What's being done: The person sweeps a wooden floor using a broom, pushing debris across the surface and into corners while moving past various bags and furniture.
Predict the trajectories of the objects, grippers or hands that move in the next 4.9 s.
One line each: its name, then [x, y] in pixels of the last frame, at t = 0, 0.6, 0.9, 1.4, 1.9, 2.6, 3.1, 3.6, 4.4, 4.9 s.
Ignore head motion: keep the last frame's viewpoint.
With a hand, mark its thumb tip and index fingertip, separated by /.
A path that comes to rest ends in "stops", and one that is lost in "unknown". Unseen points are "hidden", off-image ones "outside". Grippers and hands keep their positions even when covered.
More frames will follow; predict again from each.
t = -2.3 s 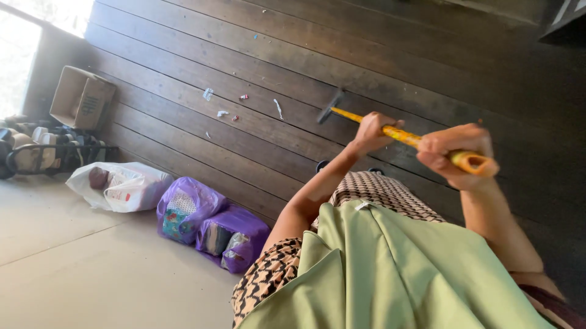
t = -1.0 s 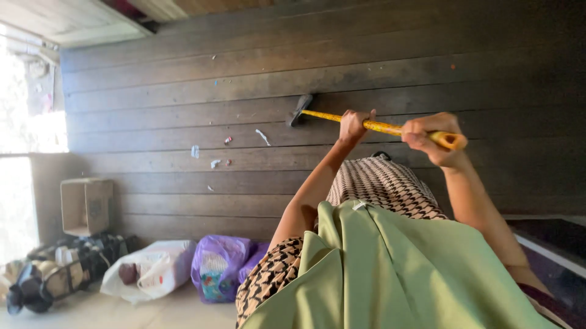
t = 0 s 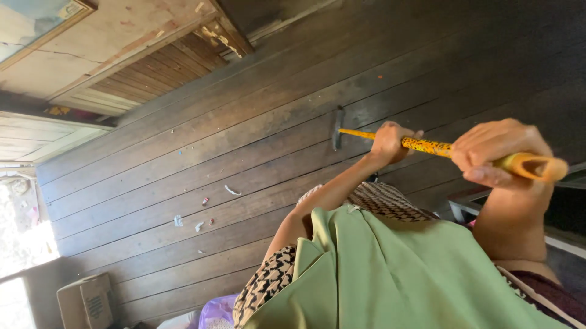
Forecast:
broom with yellow patterned handle: [403, 142] [394, 111] [390, 96] [338, 80] [314, 66] [347, 2] outside [245, 4] outside outside
left hand: [419, 142]/[416, 139] [391, 116]/[394, 116] [403, 106]/[398, 104] [362, 84]/[354, 95] [333, 73]/[325, 84] [360, 18]/[355, 22] outside [266, 23]/[263, 24] [230, 5]/[228, 17] outside
right hand: [476, 176]/[503, 177] [453, 123]/[482, 118] [375, 116]/[397, 100] [386, 61]/[402, 63] [319, 62]/[337, 52] outside outside outside outside outside

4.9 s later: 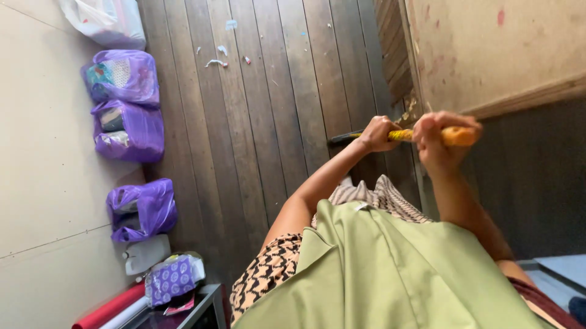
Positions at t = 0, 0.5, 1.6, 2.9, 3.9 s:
broom with yellow patterned handle: [390, 135] [390, 90] [340, 125] [263, 149] [262, 110]
left hand: [400, 138]/[402, 132] [409, 94]/[396, 97] [344, 111]/[344, 121] [278, 127]/[278, 129] [272, 100]/[274, 106]
right hand: [425, 121]/[434, 125] [438, 92]/[444, 102] [362, 59]/[385, 68] [261, 112]/[275, 116] [245, 67]/[271, 69]

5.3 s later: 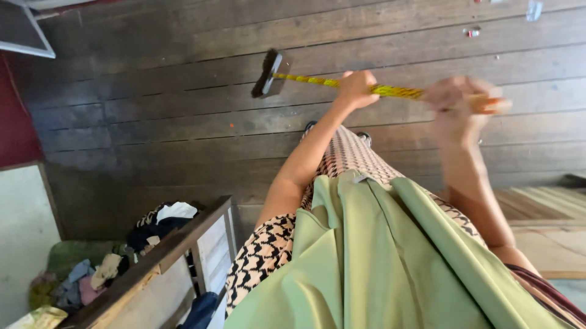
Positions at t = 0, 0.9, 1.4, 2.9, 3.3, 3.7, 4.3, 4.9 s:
broom with yellow patterned handle: [371, 89] [360, 103] [368, 92] [400, 102] [379, 113] [412, 113] [405, 129] [383, 112]
left hand: [376, 95]/[371, 95] [366, 111]/[360, 110] [376, 98]/[369, 96] [417, 104]/[417, 101] [388, 115]/[390, 111] [427, 116]/[419, 117] [415, 130]/[411, 130] [391, 114]/[390, 113]
right hand: [455, 88]/[451, 112] [427, 88]/[417, 110] [439, 79]/[430, 102] [428, 115]/[432, 141] [448, 126]/[444, 147] [431, 128]/[433, 143] [433, 148]/[432, 163] [441, 138]/[433, 152]

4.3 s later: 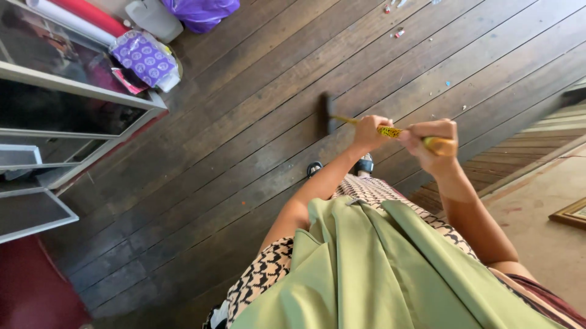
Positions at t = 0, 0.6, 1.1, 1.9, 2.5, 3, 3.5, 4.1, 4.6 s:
broom with yellow patterned handle: [381, 130] [356, 126] [362, 117] [409, 96] [390, 79] [335, 77] [359, 65] [414, 43] [383, 48]
left hand: [393, 126]/[390, 128] [365, 124]/[364, 124] [387, 111]/[376, 119] [423, 100]/[415, 106] [408, 85]/[400, 92] [353, 83]/[345, 90] [380, 76]/[370, 87] [429, 60]/[415, 69] [392, 67]/[384, 72]
right hand: [407, 131]/[415, 143] [408, 120]/[411, 134] [386, 131]/[400, 144] [468, 101]/[474, 131] [379, 86]/[400, 105] [345, 72]/[348, 86] [397, 62]/[395, 73] [440, 36]/[435, 55] [384, 38]/[384, 54]

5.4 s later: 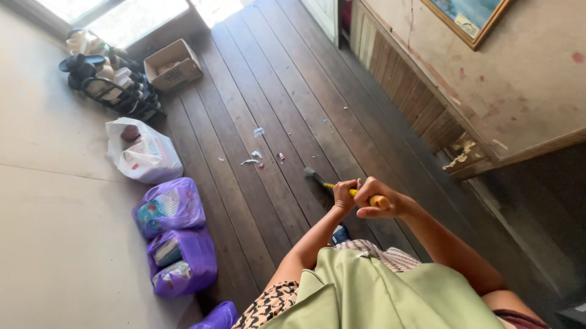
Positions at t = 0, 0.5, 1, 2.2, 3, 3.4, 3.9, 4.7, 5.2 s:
broom with yellow patterned handle: [352, 192] [386, 201] [376, 208] [324, 200] [383, 155] [409, 191] [397, 215] [438, 195] [454, 189]
left hand: [362, 181]/[358, 189] [398, 186]/[388, 198] [396, 194]/[382, 200] [340, 184]/[335, 192] [389, 143]/[385, 147] [414, 175]/[411, 174] [403, 190]/[392, 197] [436, 184]/[432, 179] [450, 180]/[440, 180]
right hand: [363, 218]/[379, 209] [437, 231]/[448, 221] [408, 269]/[420, 251] [328, 218]/[346, 205] [421, 151]/[431, 149] [470, 156]/[482, 156] [449, 281]/[461, 259] [488, 206]/[482, 207] [501, 171]/[507, 184]

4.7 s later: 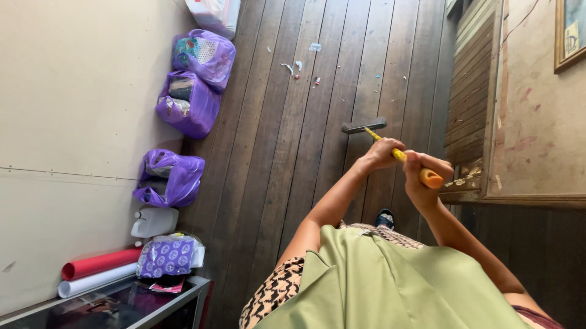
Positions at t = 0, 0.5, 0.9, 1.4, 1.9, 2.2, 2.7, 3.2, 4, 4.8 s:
broom with yellow patterned handle: [393, 151] [409, 157] [429, 163] [422, 155] [435, 172] [428, 154] [461, 182] [482, 179] [496, 193] [487, 179]
left hand: [406, 158]/[406, 152] [420, 163]/[413, 160] [442, 176]/[438, 169] [428, 163]/[432, 158] [450, 183]/[437, 172] [440, 159]/[428, 157] [475, 196]/[463, 183] [485, 193]/[486, 185] [502, 208]/[497, 201] [494, 191]/[476, 182]
right hand: [409, 156]/[407, 158] [442, 136]/[440, 155] [492, 159]/[488, 176] [459, 146]/[457, 166] [479, 135]/[480, 153] [458, 158]/[461, 173] [534, 150]/[542, 164] outside/[585, 191] outside [574, 142]/[576, 164]

